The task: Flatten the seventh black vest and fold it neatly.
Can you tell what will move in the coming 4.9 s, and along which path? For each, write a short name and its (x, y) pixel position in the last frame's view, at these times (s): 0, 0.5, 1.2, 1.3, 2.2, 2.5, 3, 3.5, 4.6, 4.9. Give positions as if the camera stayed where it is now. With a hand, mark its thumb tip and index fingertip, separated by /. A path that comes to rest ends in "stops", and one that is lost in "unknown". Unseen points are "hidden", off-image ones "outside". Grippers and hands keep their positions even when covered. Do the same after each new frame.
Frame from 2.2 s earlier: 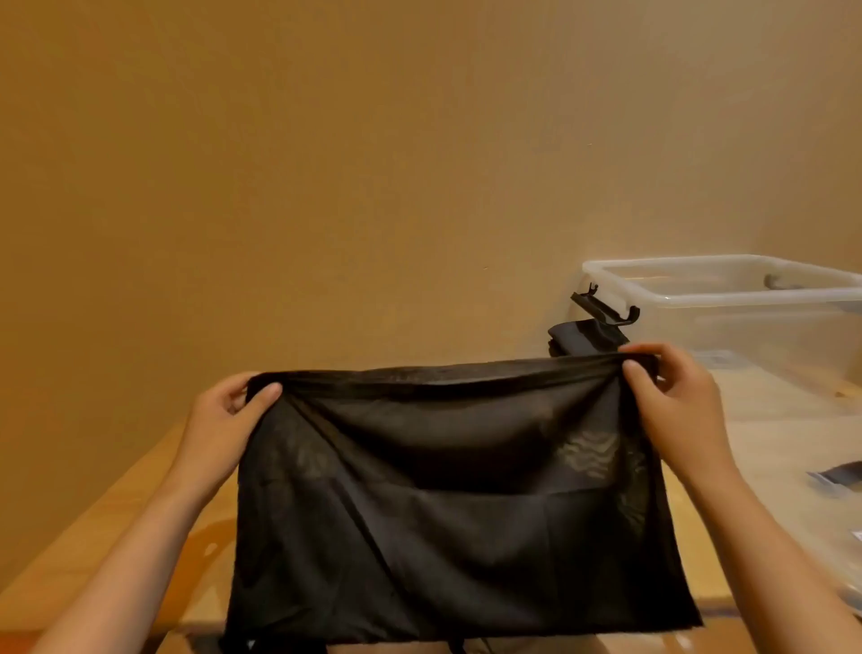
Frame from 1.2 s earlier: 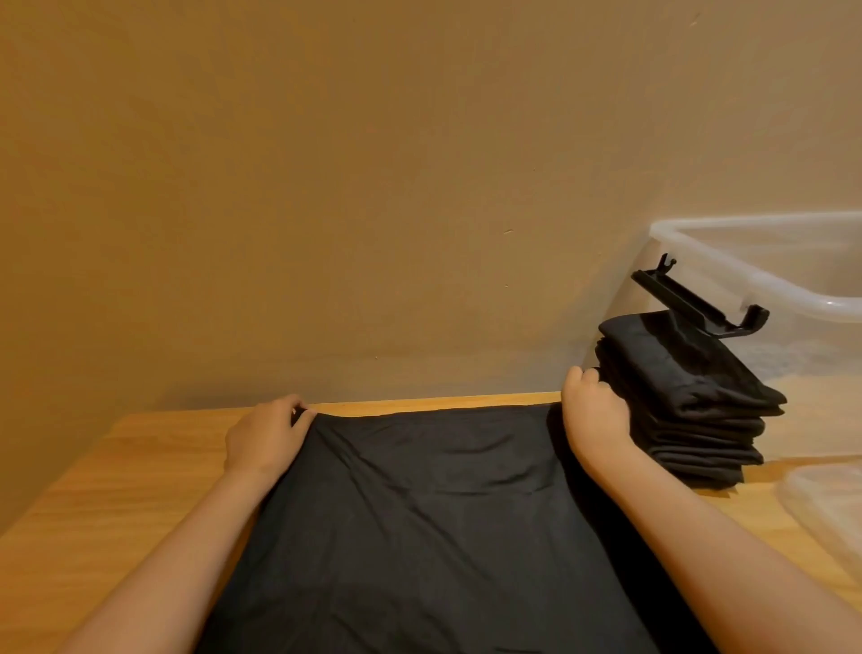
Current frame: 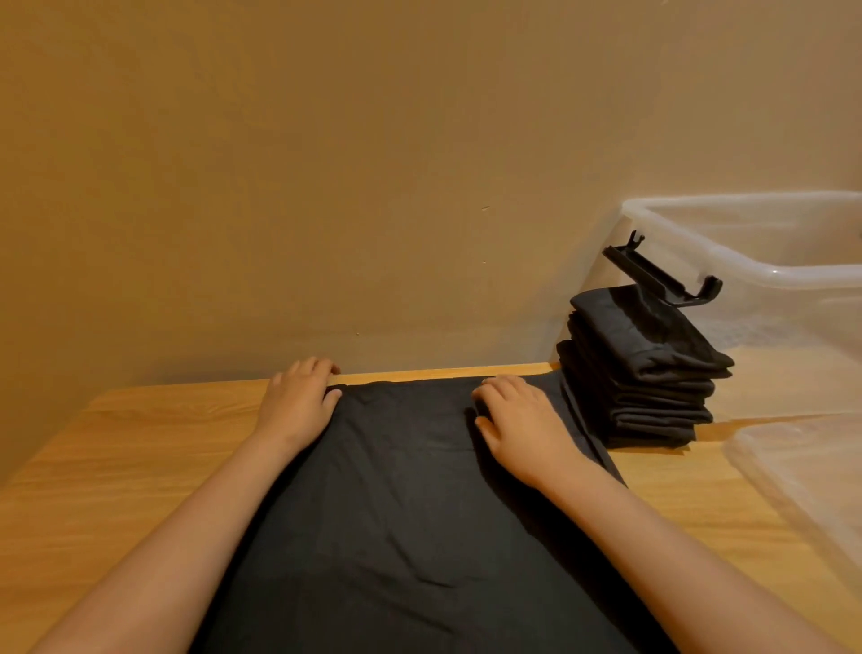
black vest: (424, 519) (436, 549) (423, 652) outside outside (409, 553) (373, 524) (394, 515) outside outside
left hand: (338, 386)/(335, 371) outside/(305, 593) outside outside outside (225, 400)/(234, 415) (236, 409)/(213, 424) (208, 430)/(205, 445) outside outside
right hand: (474, 408)/(470, 384) outside/(545, 521) outside outside outside (538, 380)/(554, 386) (425, 376)/(440, 338) outside/(208, 643) outside outside

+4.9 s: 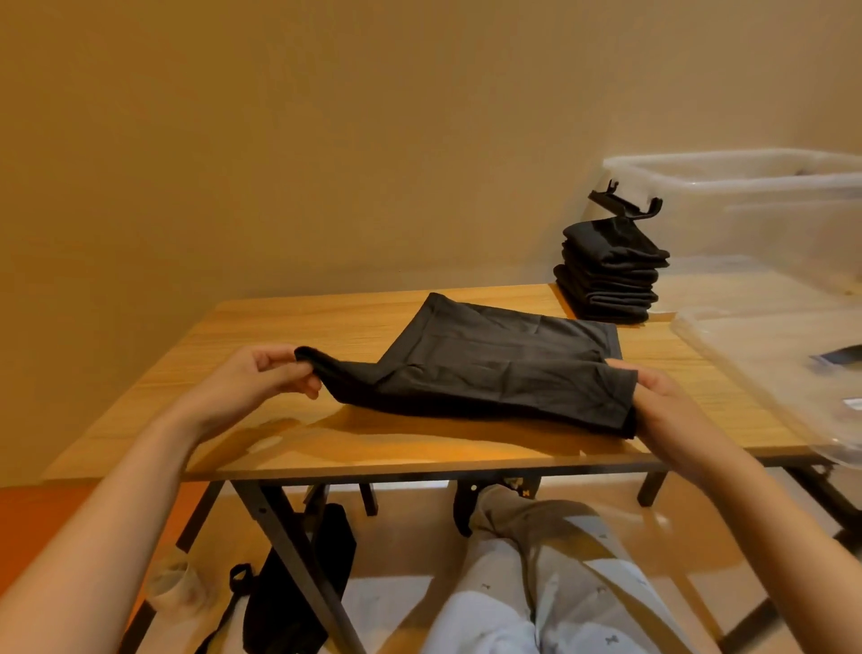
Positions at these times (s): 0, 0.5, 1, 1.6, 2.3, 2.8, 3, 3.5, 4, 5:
black vest: (485, 367) (517, 350) (514, 342) (513, 393) (510, 342) (459, 379) (467, 365) (451, 379) (443, 380) (441, 404)
left hand: (327, 368)/(329, 374) (432, 305)/(425, 317) (437, 318)/(434, 292) (430, 491)/(453, 430) (332, 235)/(348, 245) (400, 351)/(397, 321) (436, 400)/(428, 363) (409, 377)/(402, 339) (397, 413)/(370, 375) (340, 490)/(372, 457)
right hand: (602, 389)/(564, 377) (608, 331)/(611, 341) (595, 338)/(602, 308) (600, 479)/(581, 423) (663, 225)/(648, 227) (498, 333)/(501, 304) (451, 397)/(450, 358) (469, 373)/(465, 333) (466, 363)/(462, 331) (517, 462)/(467, 441)

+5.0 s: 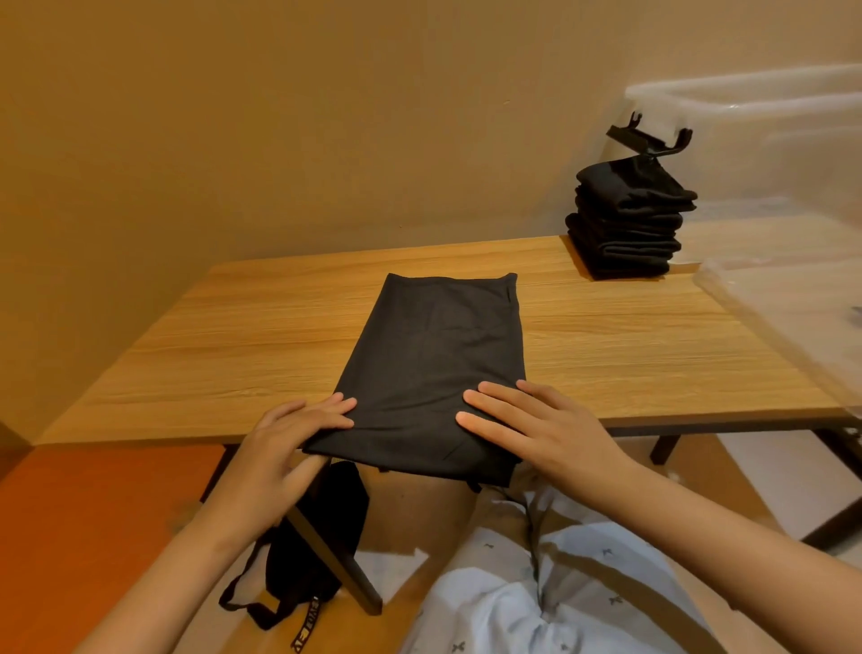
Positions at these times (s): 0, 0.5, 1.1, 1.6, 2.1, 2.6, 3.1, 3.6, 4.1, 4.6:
black vest: (434, 367) (442, 354) (458, 318) (454, 319) (450, 323) (471, 314) (465, 368) (448, 294) (454, 295) (452, 320)
left hand: (331, 455)/(361, 422) (334, 438)/(357, 407) (399, 281)/(395, 296) (408, 258)/(399, 238) (444, 310)/(431, 282) (456, 394)/(446, 334) (397, 438)/(433, 405) (390, 281)/(406, 279) (404, 226)/(418, 236) (414, 268)/(416, 262)
right hand: (516, 426)/(462, 405) (508, 419)/(492, 401) (516, 272)/(519, 265) (498, 263)/(502, 236) (456, 309)/(450, 282) (462, 392)/(444, 337) (535, 424)/(501, 394) (490, 252)/(479, 250) (494, 209)/(484, 213) (487, 253)/(488, 261)

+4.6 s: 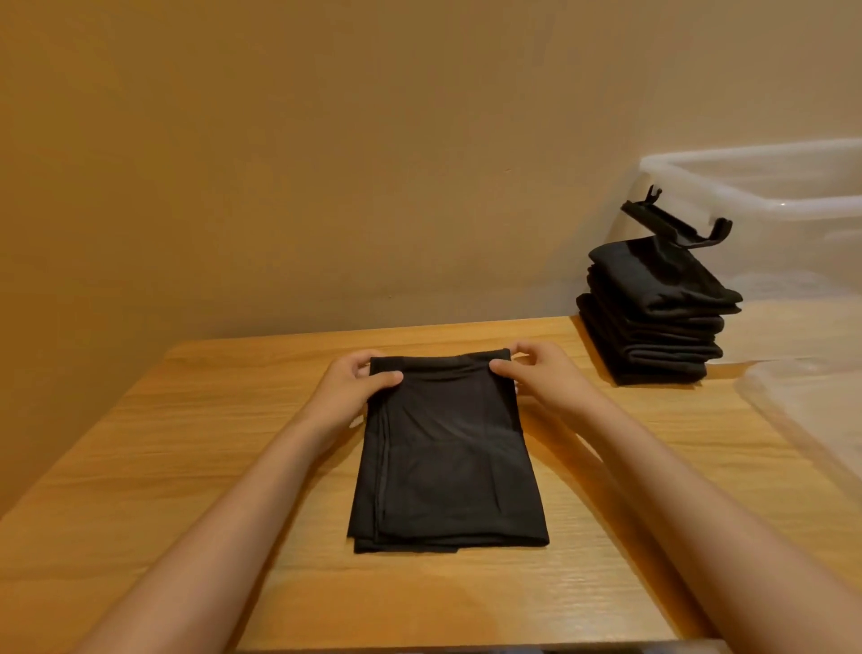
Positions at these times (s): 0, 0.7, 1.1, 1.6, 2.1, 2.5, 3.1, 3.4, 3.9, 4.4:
black vest: (447, 452) (452, 508) (463, 516) (452, 528) (556, 478) (672, 359) (662, 270) (671, 263) (683, 268) (686, 270)
left hand: (401, 376)/(403, 367) (386, 551)/(402, 535) (430, 499)/(429, 481) (403, 507)/(391, 470) (493, 407)/(492, 406) (608, 294)/(589, 311) (606, 250)/(600, 253) (629, 229)/(618, 223) (620, 237)/(578, 241) (644, 282)/(616, 326)
right hand: (489, 360)/(490, 368) (542, 533)/(529, 524) (502, 456)/(498, 441) (507, 492)/(505, 468) (634, 449)/(622, 442) (743, 356)/(721, 351) (703, 276)/(683, 285) (723, 267)/(714, 275) (771, 282)/(747, 303) (749, 301)/(702, 332)

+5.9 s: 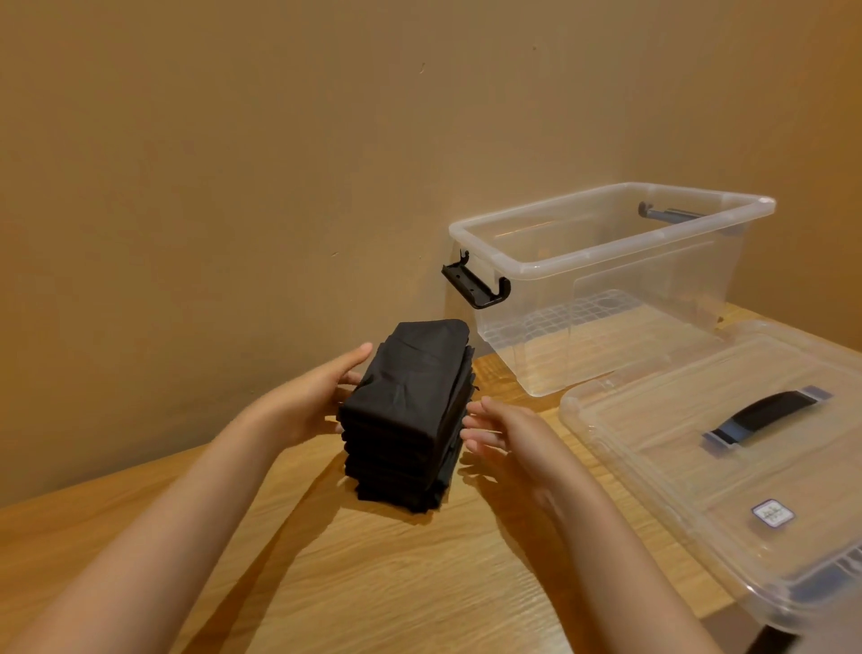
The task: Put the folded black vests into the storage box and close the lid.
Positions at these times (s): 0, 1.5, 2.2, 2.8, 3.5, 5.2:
black vest: (411, 378) (441, 348) (409, 374) (473, 146) (550, 209) (528, 306)
stack of folded black vests: (408, 409) (438, 371) (408, 388) (472, 146) (549, 212) (528, 311)
left hand: (374, 349)/(383, 393) (441, 341)/(435, 368) (399, 357)/(408, 377) (458, 140)/(471, 173) (534, 224)/(516, 240) (507, 329)/(515, 362)
right hand: (476, 402)/(463, 416) (464, 336)/(448, 373) (421, 342)/(425, 353) (477, 141)/(469, 164) (541, 211)/(538, 243) (510, 293)/(521, 315)

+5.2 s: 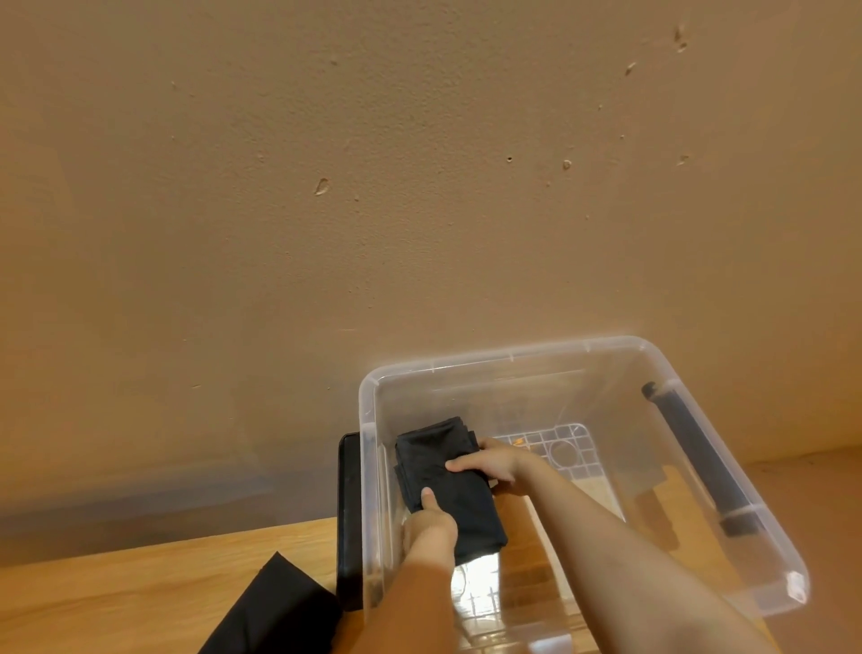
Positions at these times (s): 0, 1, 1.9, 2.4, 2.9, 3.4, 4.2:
black vest: (451, 488) (445, 479) (437, 497) (438, 498) (434, 511) stops
stack of folded black vests: (450, 492) (446, 483) (437, 499) (438, 502) (436, 512) stops
stack of folded black vests: (273, 616) (273, 616) (273, 616) (273, 616) (273, 616) (273, 616) (303, 631)
left hand: (425, 487)/(426, 516) (436, 472)/(405, 500) (404, 425)/(380, 377) (394, 447)/(370, 395) (393, 453)/(364, 396) (225, 606)/(199, 546) outside/(232, 611)
right hand: (433, 467)/(452, 458) (439, 462)/(449, 444) (429, 469)/(439, 456) (425, 485)/(453, 463) (458, 491)/(478, 444) (239, 653)/(241, 559) outside

